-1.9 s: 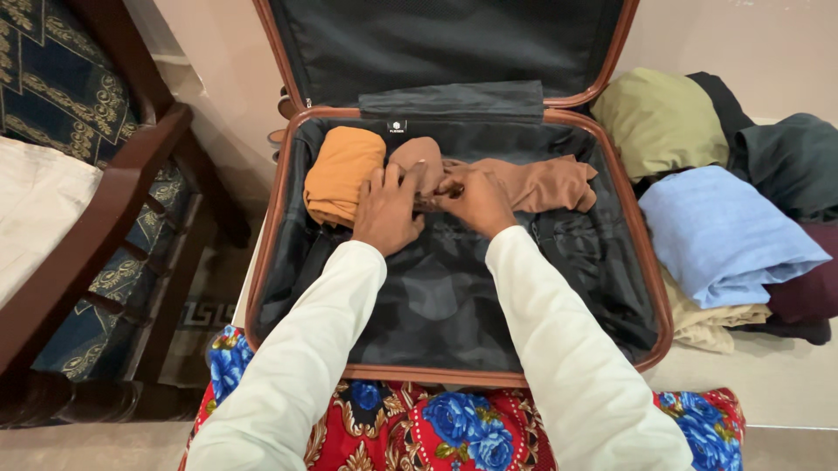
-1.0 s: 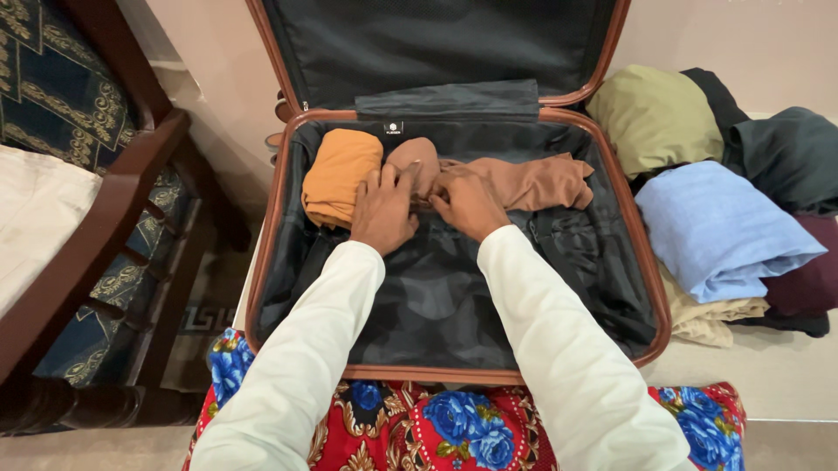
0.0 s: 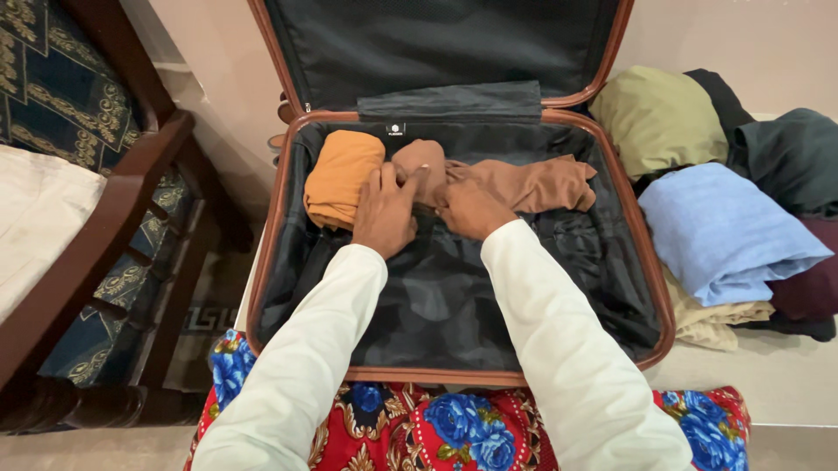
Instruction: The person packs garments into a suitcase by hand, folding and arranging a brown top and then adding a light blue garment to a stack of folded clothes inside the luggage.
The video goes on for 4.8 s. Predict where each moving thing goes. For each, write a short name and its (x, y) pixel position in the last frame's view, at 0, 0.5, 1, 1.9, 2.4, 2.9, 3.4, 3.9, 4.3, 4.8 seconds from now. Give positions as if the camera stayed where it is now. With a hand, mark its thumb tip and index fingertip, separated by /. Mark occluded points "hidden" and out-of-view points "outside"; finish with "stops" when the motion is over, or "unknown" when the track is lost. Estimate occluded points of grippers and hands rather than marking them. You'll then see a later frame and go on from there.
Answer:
left hand: (407, 221)/(425, 170) (412, 216)/(422, 171) (410, 200)/(397, 179) (390, 195)/(387, 191) (405, 204)/(396, 195) (397, 200)/(390, 193) (389, 205)/(387, 200) (390, 183)/(388, 174) (415, 192)/(401, 186) (414, 192)/(409, 187)
right hand: (438, 206)/(439, 202) (432, 192)/(429, 163) (436, 201)/(438, 168) (440, 207)/(418, 163) (436, 209)/(418, 161) (436, 208)/(418, 162) (428, 214)/(422, 161) (413, 204)/(428, 165) (423, 192)/(441, 169) (424, 198)/(440, 170)

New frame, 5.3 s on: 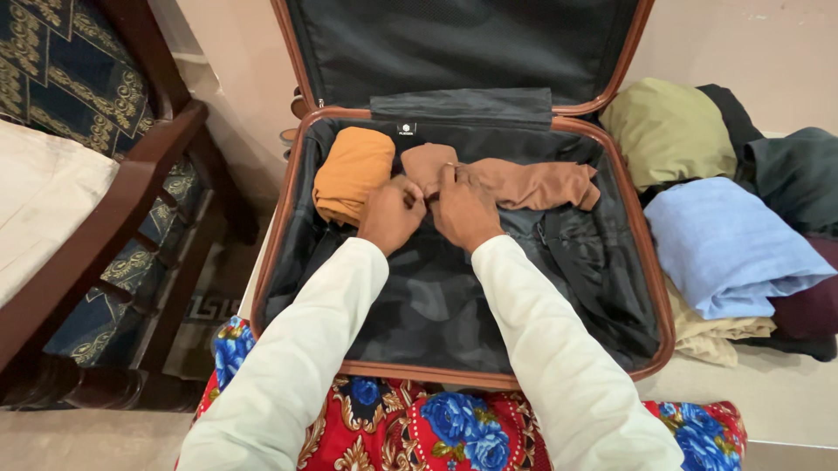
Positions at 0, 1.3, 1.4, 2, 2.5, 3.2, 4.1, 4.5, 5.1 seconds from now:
brown top: (490, 179) (483, 183) (481, 184) (482, 183) (480, 184) (482, 180) (467, 179) stops
left hand: (421, 200)/(416, 195) (420, 166)/(419, 172) (421, 166)/(417, 174) (425, 161)/(422, 172) (422, 163)/(421, 167) (424, 164)/(423, 167) (433, 168)/(392, 149) (449, 177)/(420, 144) (441, 177)/(408, 137)
right hand: (435, 202)/(448, 170) (402, 203)/(410, 185) (404, 202)/(411, 187) (407, 205)/(419, 192) (414, 205)/(417, 200) (433, 191)/(440, 176) (450, 207)/(444, 187) (454, 209)/(449, 194) (459, 204)/(478, 191)

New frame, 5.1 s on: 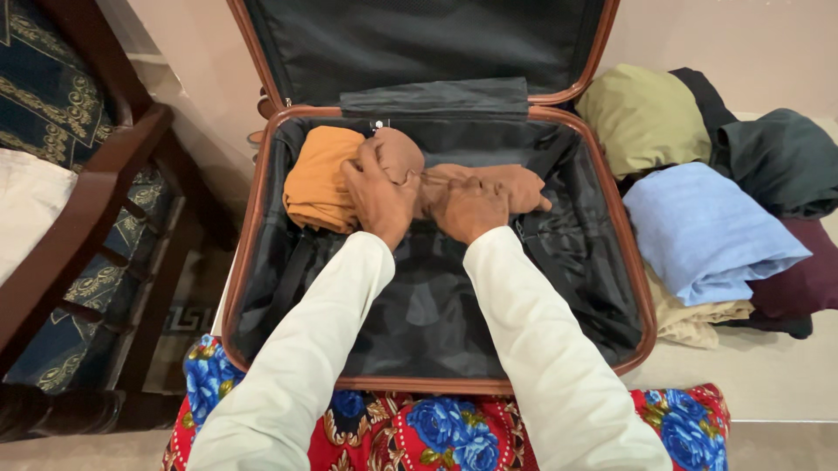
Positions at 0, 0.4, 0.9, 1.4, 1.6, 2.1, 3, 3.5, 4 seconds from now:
left hand: (414, 175)/(377, 136) (428, 187)/(405, 146) (439, 205)/(459, 178) (444, 209)/(443, 189) (453, 208)/(458, 186) (465, 222)/(471, 200) (427, 220)/(438, 207) (441, 213)/(453, 195) (446, 224)/(452, 211)
right hand: (435, 202)/(454, 188) (434, 225)/(450, 193) (469, 160)/(457, 142) (465, 162)/(456, 153) (461, 165)/(453, 155) (457, 166)/(454, 158) (452, 167)/(454, 157) (452, 166)/(452, 159) (437, 174)/(455, 156)

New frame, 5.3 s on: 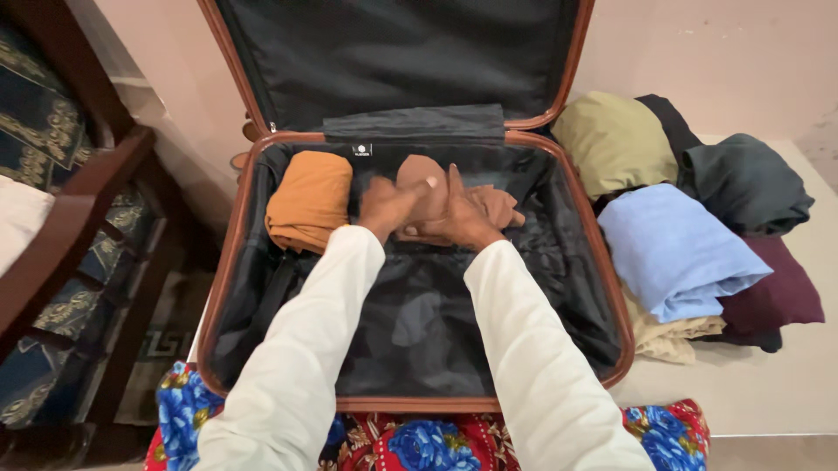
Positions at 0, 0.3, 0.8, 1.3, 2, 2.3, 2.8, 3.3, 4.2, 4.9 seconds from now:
brown top: (439, 198) (437, 196) (423, 194) (421, 191) (412, 183) (400, 179) (402, 183) (399, 182) (395, 181) (401, 172)
left hand: (430, 180)/(393, 188) (433, 185)/(388, 187) (418, 178)/(371, 177) (423, 190)/(372, 174) (428, 193)/(375, 173) (406, 188)/(362, 174) (399, 185)/(363, 186) (403, 188)/(366, 186) (400, 187)/(364, 188) (411, 193)/(368, 173)
right hand: (415, 233)/(456, 164) (417, 220)/(460, 153) (404, 234)/(440, 178) (409, 223)/(439, 177) (410, 224)/(434, 186) (421, 230)/(427, 192) (480, 193)/(478, 186) (445, 200)/(441, 182) (435, 203)/(434, 190) (429, 209)/(418, 203)

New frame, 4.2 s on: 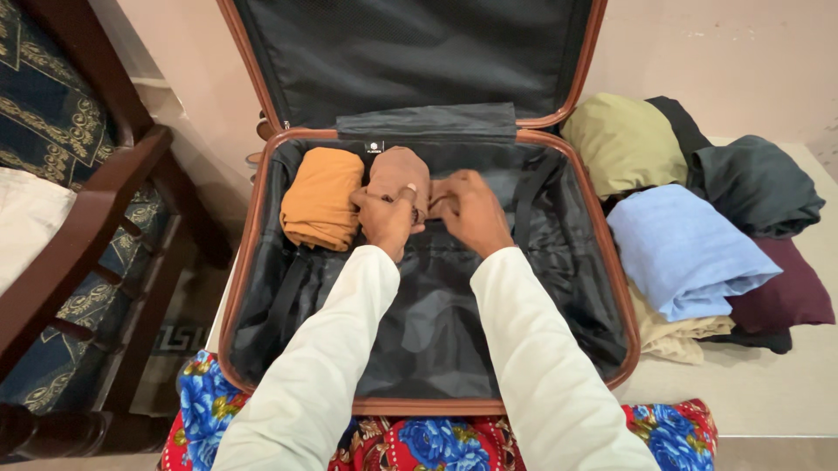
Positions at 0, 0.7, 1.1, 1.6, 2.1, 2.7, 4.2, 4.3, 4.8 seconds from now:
brown top: (407, 182) (413, 172) (425, 169) (424, 184) (396, 182) (380, 180) (376, 188) stops
left hand: (413, 187)/(376, 188) (423, 193)/(381, 173) (425, 205)/(425, 170) (445, 228)/(445, 190) (410, 211)/(380, 181) (398, 213)/(409, 197) (391, 221)/(398, 216) (380, 217)/(384, 206) (363, 212)/(365, 209)
right hand: (447, 204)/(446, 190) (441, 210)/(430, 203) (466, 196)/(460, 178) (459, 186)/(455, 170) (424, 198)/(423, 171) (417, 203)/(407, 172) (420, 195)/(398, 165) (421, 194)/(399, 162) (414, 187)/(396, 160)

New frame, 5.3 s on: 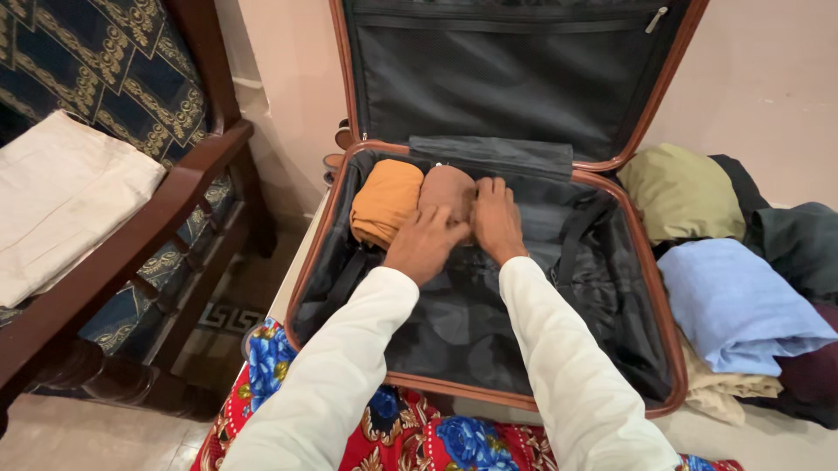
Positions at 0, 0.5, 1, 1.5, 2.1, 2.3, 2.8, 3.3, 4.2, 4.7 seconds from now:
brown top: (446, 198) (446, 193) (445, 193) (447, 193) (466, 199) stops
light blue garment: (737, 302) (737, 302) (737, 302) (737, 302) (737, 302) (737, 302) (737, 302) (734, 285) (754, 251) (629, 223)
left hand: (448, 246)/(457, 235) (453, 246)/(453, 235) (454, 246)/(457, 210) (451, 241)/(458, 207) (521, 262)/(526, 213) (582, 277)/(588, 224) (769, 322)/(791, 256) (770, 325)/(836, 289) (748, 302)/(788, 253) (649, 288)/(623, 230)
right hand: (476, 207)/(478, 185) (473, 203)/(473, 193) (472, 205)/(470, 193) (471, 218)/(471, 196) (538, 260)/(533, 253) (600, 273)/(595, 261) (806, 292)/(806, 277) (831, 309)/(814, 294) outside/(823, 283) (645, 230)/(644, 212)

